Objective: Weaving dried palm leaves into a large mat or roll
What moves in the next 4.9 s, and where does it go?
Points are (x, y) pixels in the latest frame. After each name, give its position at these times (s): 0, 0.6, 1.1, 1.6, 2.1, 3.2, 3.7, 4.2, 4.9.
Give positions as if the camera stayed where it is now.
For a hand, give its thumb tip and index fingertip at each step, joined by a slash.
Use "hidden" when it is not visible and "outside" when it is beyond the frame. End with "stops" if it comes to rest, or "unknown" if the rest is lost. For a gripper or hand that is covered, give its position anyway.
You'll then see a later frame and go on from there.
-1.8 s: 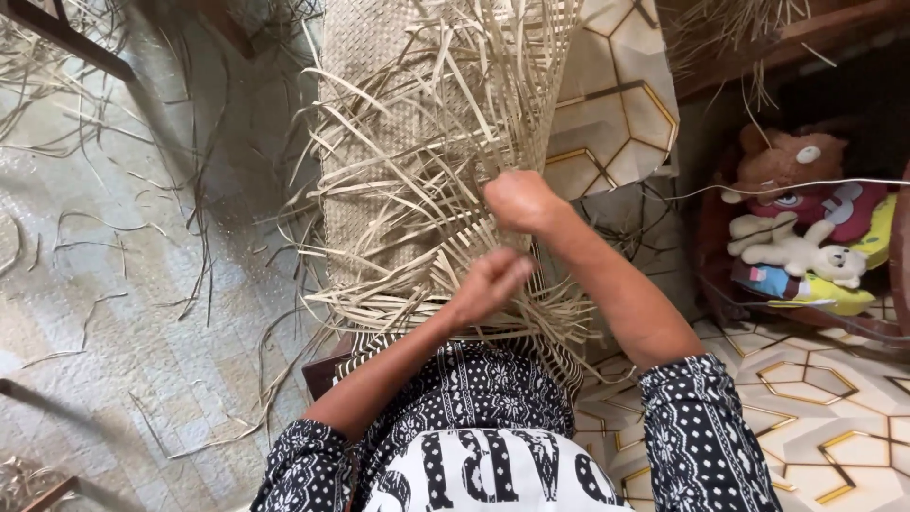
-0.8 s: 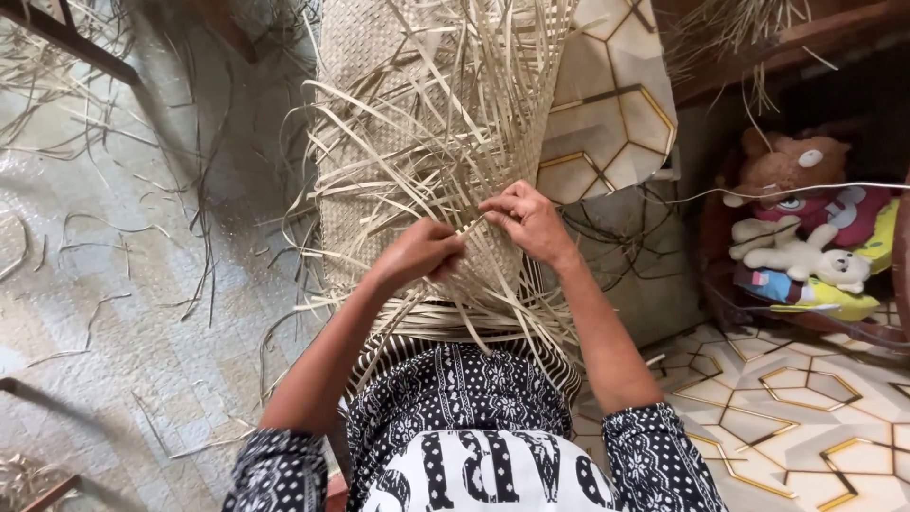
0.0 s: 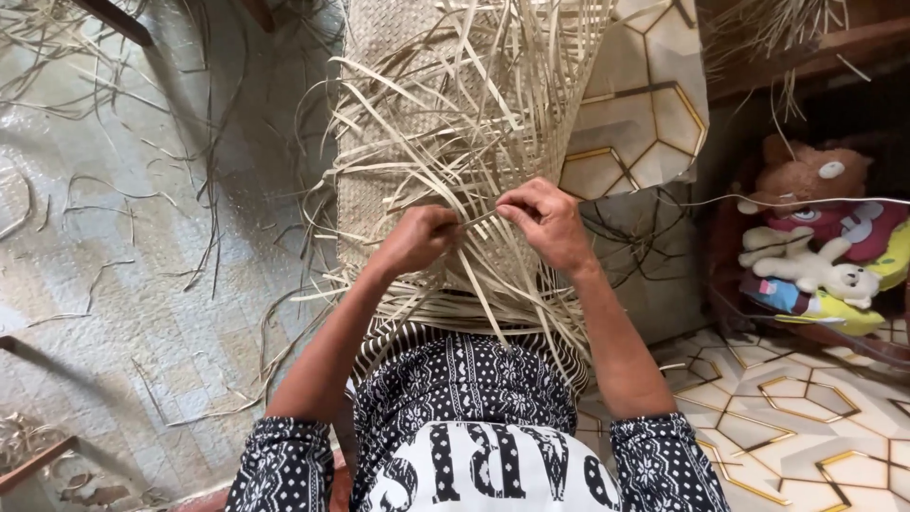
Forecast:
left hand: (459, 243)/(459, 243) (454, 255)/(462, 251) (479, 256)/(481, 251) (474, 248)/(472, 251) (478, 244)/(480, 239) (481, 242)/(482, 244) (488, 243)/(490, 238) (494, 243)/(489, 248) (496, 241)/(498, 245)
right hand: (498, 210)/(500, 202) (477, 255)/(487, 259) (488, 269)/(495, 272) (473, 234)/(470, 242) (480, 264)/(485, 257) (484, 254)/(498, 248) (509, 260)/(520, 264) (485, 231)/(489, 231) (496, 265)/(506, 256)

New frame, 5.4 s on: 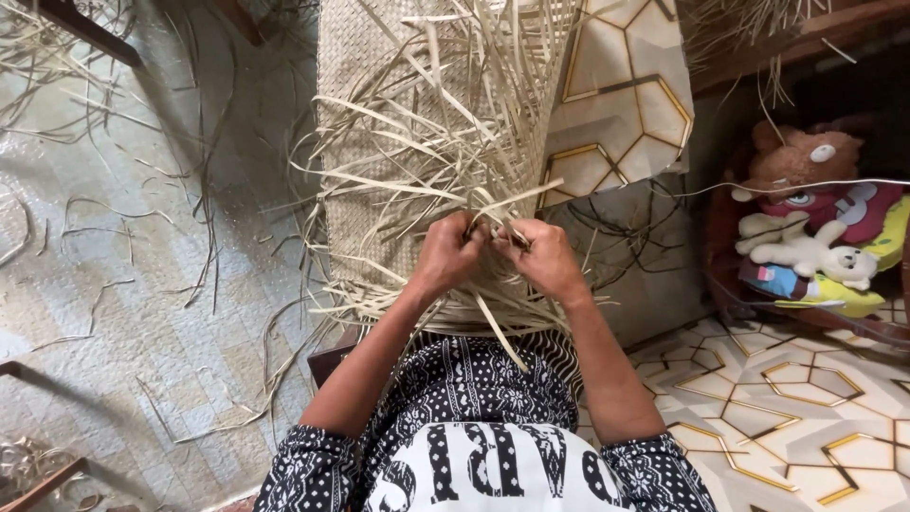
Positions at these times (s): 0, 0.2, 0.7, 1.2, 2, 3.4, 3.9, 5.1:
left hand: (484, 240)/(482, 245) (490, 240)/(490, 242) (487, 245)/(474, 251) (492, 231)/(491, 238) (497, 231)/(491, 236) (508, 217)/(500, 233) (503, 223)/(486, 235) (497, 233)/(495, 240)
right hand: (493, 246)/(498, 242) (492, 230)/(492, 228) (482, 215)/(494, 215) (500, 235)/(525, 247) (480, 211)/(491, 204) (503, 218)/(534, 162) (487, 199)/(494, 189) (501, 203)/(504, 195)

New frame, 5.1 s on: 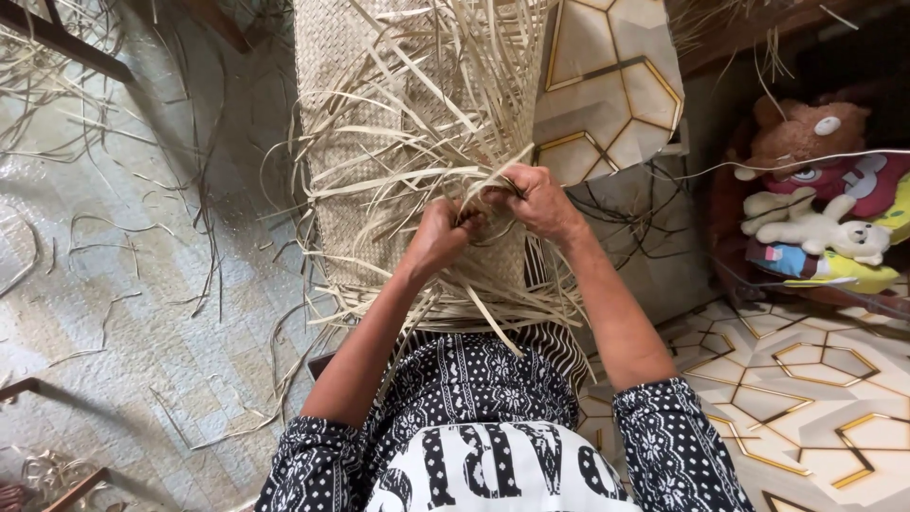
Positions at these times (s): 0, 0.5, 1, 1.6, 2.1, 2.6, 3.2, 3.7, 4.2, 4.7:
left hand: (483, 230)/(481, 237) (480, 238)/(483, 234) (483, 236)/(485, 234) (486, 238)/(480, 240) (483, 239)/(485, 238) (481, 224)/(481, 231) (486, 215)/(485, 219) stops
right hand: (483, 200)/(486, 192) (477, 194)/(484, 196) (489, 199)/(494, 195) (486, 195)/(489, 193) (483, 194)/(487, 192) (480, 206)/(487, 202) (502, 220)/(526, 257) (464, 200)/(478, 201) (466, 216)/(485, 206) (493, 232)/(506, 232)

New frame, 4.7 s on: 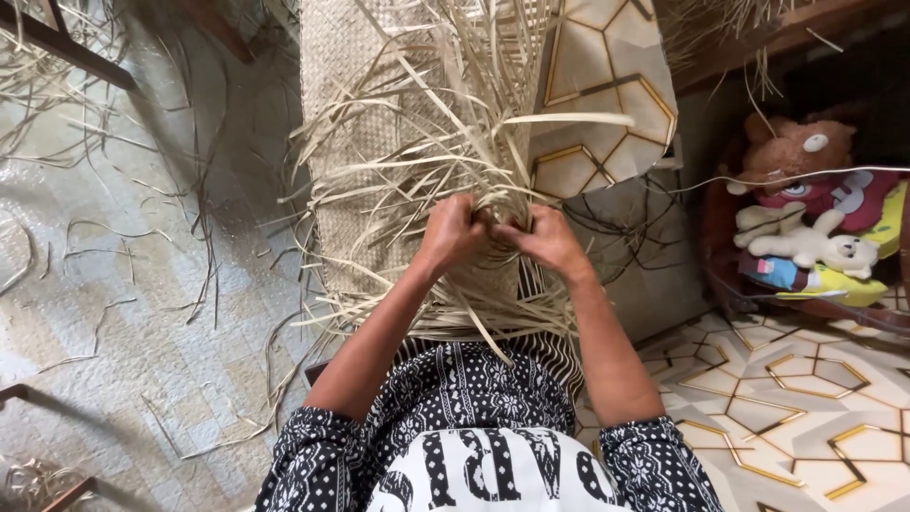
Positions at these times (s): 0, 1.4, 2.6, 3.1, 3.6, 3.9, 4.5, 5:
left hand: (486, 226)/(481, 231) (504, 223)/(503, 214) (496, 227)/(495, 216) (472, 169)/(481, 160) outside (429, 221)/(410, 246) (476, 223)/(477, 234) (477, 226)/(446, 225)
right hand: (492, 241)/(505, 241) (497, 233)/(507, 194) (475, 309)/(500, 242) (510, 301)/(514, 252) (505, 300)/(512, 246) (504, 273)/(516, 252) (501, 210)/(490, 200) (490, 204)/(492, 201)

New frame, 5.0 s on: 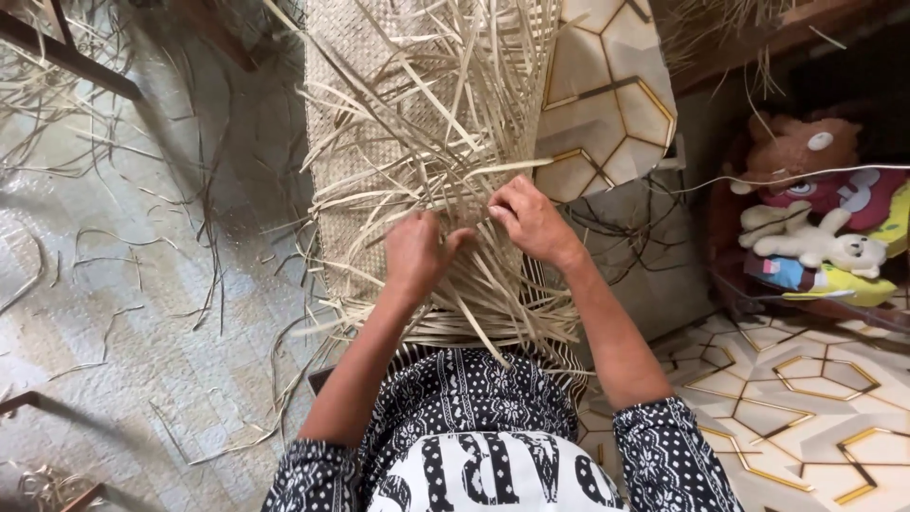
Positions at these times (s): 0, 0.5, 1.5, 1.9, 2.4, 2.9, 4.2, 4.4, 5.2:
palm leaf weaving with loose strips: (435, 172) (434, 175) (433, 180) (423, 182) (421, 186) stops
left hand: (475, 233)/(445, 232) (501, 247)/(514, 237) (409, 283)/(404, 295) (426, 259)/(404, 234) (428, 261)/(440, 255) (431, 267)/(440, 262) (444, 265)/(449, 261) (442, 262)/(448, 264) (460, 255)/(455, 256)
right hand: (489, 211)/(491, 208) (495, 220)/(502, 216) (481, 217)/(480, 210) (472, 220)/(471, 209) (436, 231)/(435, 232) (440, 259)/(437, 261) (448, 245)/(445, 238) (451, 262)/(453, 254) (446, 244)/(447, 244)

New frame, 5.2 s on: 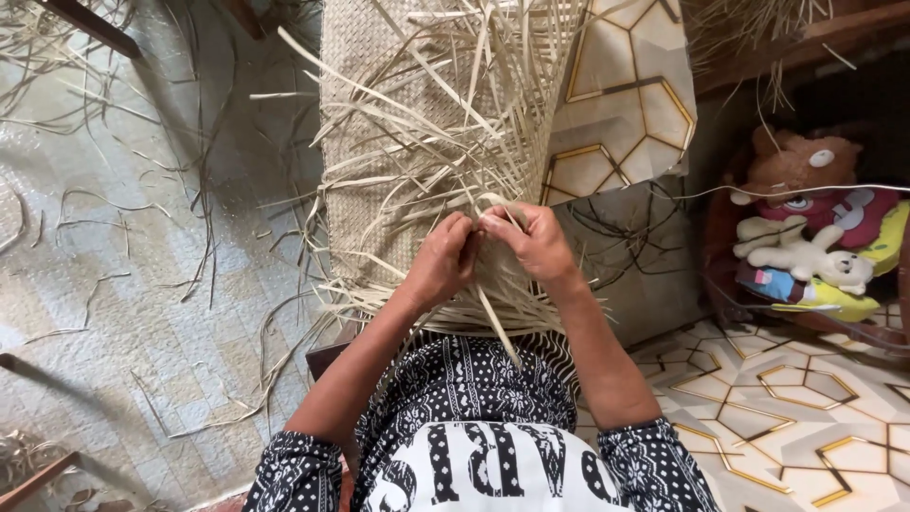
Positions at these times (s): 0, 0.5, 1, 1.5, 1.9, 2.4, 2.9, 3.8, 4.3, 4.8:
left hand: (482, 239)/(477, 240) (479, 240)/(475, 248) (478, 233)/(480, 237) (481, 239)/(483, 236) (483, 240)/(481, 244) (482, 233)/(485, 236) (485, 231)/(481, 241) (495, 226)/(497, 227) (495, 223)/(498, 225) (504, 222)/(492, 228)
right hand: (478, 224)/(479, 225) (479, 215)/(482, 218) (492, 250)/(506, 253) (487, 227)/(489, 230) (487, 215)/(489, 210) (494, 231)/(527, 251) (496, 240)/(505, 255) (495, 248)/(508, 241) (502, 230)/(509, 248) (496, 206)/(504, 217)

